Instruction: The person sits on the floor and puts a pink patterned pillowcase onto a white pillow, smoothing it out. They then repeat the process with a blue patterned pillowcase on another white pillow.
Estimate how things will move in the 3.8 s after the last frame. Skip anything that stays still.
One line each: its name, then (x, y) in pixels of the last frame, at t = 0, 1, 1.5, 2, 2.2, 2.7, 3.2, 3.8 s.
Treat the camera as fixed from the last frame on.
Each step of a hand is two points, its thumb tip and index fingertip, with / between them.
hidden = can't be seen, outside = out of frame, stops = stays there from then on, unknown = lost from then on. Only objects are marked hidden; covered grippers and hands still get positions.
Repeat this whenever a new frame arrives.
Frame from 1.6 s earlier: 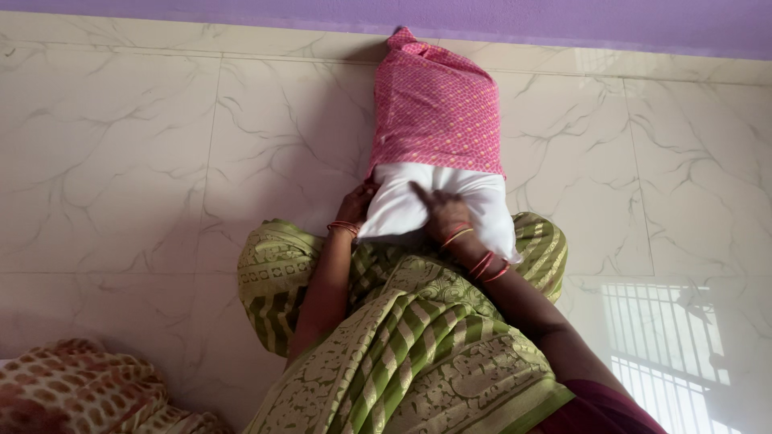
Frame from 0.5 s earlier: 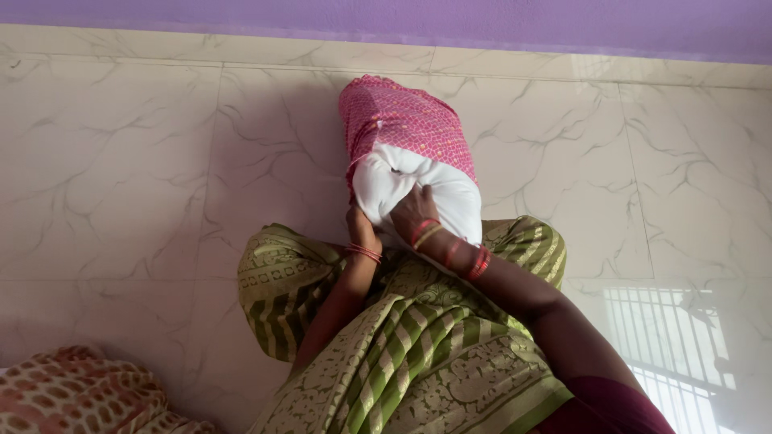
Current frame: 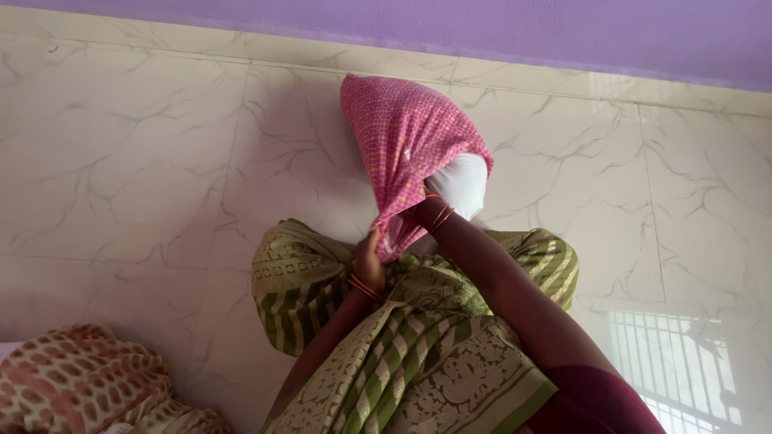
pink patterned pillowcase: (404, 135) (374, 132) (363, 128) (389, 124) (387, 128) stops
white pillow: (456, 183) (389, 220) (410, 211) (431, 203) (413, 211) (404, 219) (403, 216) hidden
left hand: (374, 229)/(389, 223) (399, 243)/(409, 196) (399, 197)/(389, 166) (437, 207)/(422, 186) (391, 221)/(375, 200) (377, 235)/(372, 234) (399, 245)/(396, 242) (372, 198)/(358, 194)
right hand: (392, 197)/(395, 185) (432, 190)/(432, 178) (423, 243)/(421, 242) (489, 177)/(490, 177) (475, 194)/(479, 191) (431, 233)/(436, 233) (420, 242)/(417, 224) (457, 153)/(474, 154)

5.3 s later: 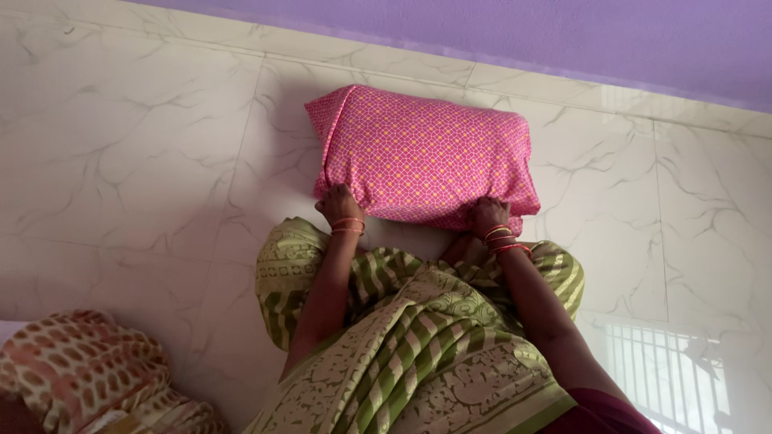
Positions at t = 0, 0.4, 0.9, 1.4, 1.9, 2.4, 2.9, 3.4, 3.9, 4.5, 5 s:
pink patterned pillowcase: (425, 159) (407, 172) (408, 169) (409, 167) (411, 170) (412, 169) (424, 159) (416, 160) (431, 174) (432, 182) (418, 187)
left hand: (349, 200)/(346, 193) (403, 213)/(402, 213) (366, 201)/(312, 185) (386, 212)/(381, 171) (392, 223)/(396, 217) (396, 199)/(385, 200) (326, 190)/(321, 199) (295, 206)/(282, 192) (391, 135)/(359, 108) (405, 193)/(382, 162) (382, 178)/(337, 161)
right hand: (471, 218)/(471, 218) (468, 215)/(469, 213) (491, 193)/(495, 188) (518, 177)/(519, 182) (517, 189)/(543, 158) (409, 197)/(435, 159) (420, 178)/(452, 146) (421, 180)/(460, 149) (433, 225)/(454, 188) (421, 186)/(431, 171) (475, 183)/(517, 179)

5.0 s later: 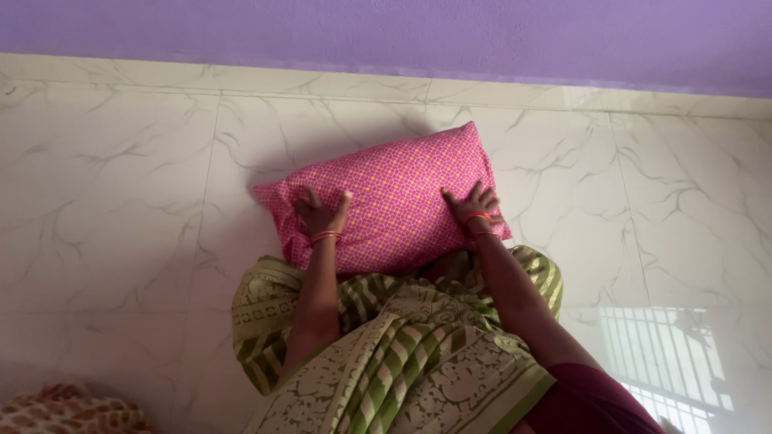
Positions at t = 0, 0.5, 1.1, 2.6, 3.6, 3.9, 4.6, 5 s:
pink patterned pillowcase: (388, 201) (383, 186) (373, 179) (385, 197) (374, 185) (362, 191) (368, 190) (375, 190)
left hand: (352, 197)/(307, 186) (310, 202)/(279, 202) (289, 216)/(274, 182) (392, 214)/(352, 182) (363, 212)/(328, 180) (385, 206)/(348, 175) (347, 197)/(317, 179) (303, 200)/(275, 207)
right hand: (442, 190)/(482, 180) (473, 182)/(471, 179) (458, 209)/(464, 211) (395, 187)/(422, 161) (463, 179)/(477, 176) (443, 189)/(444, 186) (477, 175)/(475, 184) (482, 173)/(477, 192)

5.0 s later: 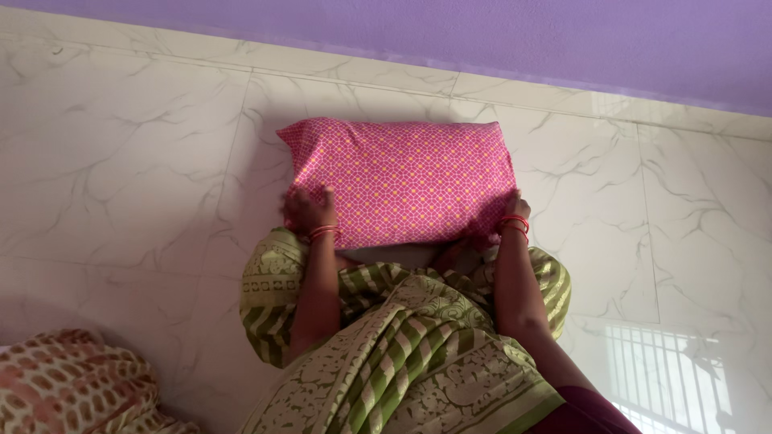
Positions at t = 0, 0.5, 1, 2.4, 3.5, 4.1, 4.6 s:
pink patterned pillowcase: (401, 183) (399, 172) (395, 172) (394, 172) (398, 164) stops
left hand: (328, 185)/(299, 189) (311, 190)/(288, 192) (353, 150)/(328, 133) (353, 185)/(319, 173) (348, 180)/(314, 177) (354, 185)/(318, 179) (350, 179)/(313, 172)
right hand: (511, 180)/(503, 198) (503, 184)/(508, 188) (454, 171)/(467, 155) (453, 191)/(478, 170) (463, 185)/(490, 168) (465, 191)/(490, 180) (468, 181)/(494, 165)

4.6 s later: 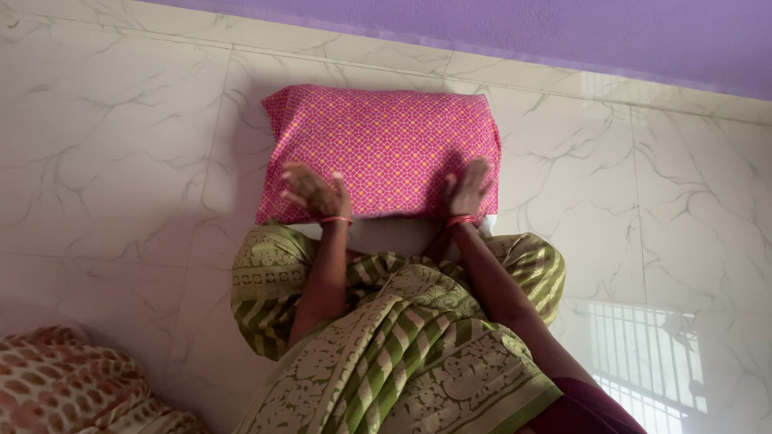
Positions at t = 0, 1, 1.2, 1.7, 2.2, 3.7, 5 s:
pink patterned pillowcase: (384, 153) (381, 161) (381, 164) (386, 165) (381, 172) (337, 148) (326, 135)
left hand: (333, 170)/(293, 163) (351, 166)/(312, 154) (345, 177)/(310, 165) (383, 149)/(378, 124) (346, 162)/(304, 153) (379, 177)/(372, 168) (381, 169)/(371, 145)
right hand: (453, 170)/(478, 154) (465, 176)/(482, 176) (486, 175)/(506, 173) (388, 156)/(389, 133) (436, 159)/(474, 147) (433, 190)/(438, 179) (418, 207)/(420, 191)

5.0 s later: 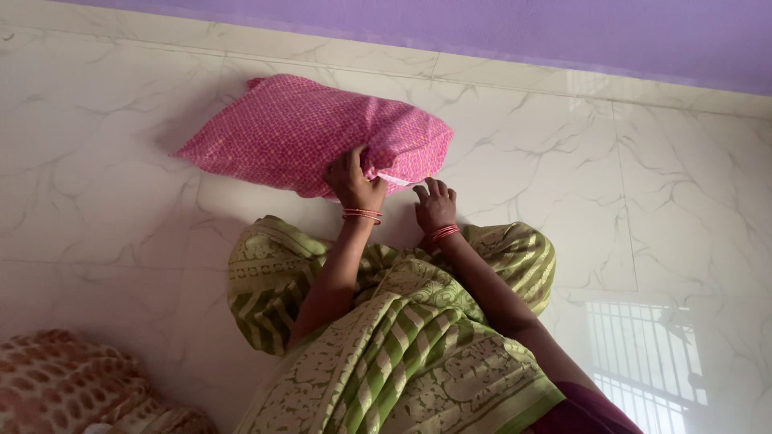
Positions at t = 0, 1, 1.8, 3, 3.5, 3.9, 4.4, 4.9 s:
pink patterned pillowcase: (321, 135) (374, 164) (378, 163) (377, 156) (376, 120) (379, 116) (411, 139) (640, 267)
left hand: (377, 168)/(367, 144) (304, 162)/(283, 151) (370, 179)/(337, 150) (354, 180)/(332, 156) (339, 185)/(333, 175) (310, 182)/(307, 174) (307, 188)/(304, 183) (311, 193)/(311, 189)
right hand: (417, 204)/(418, 189) (487, 168)/(489, 140) (422, 162)/(455, 141) (390, 217)/(375, 193) (369, 186)/(360, 160) (424, 172)/(431, 136) (493, 160)/(490, 152) (603, 304)/(610, 315)

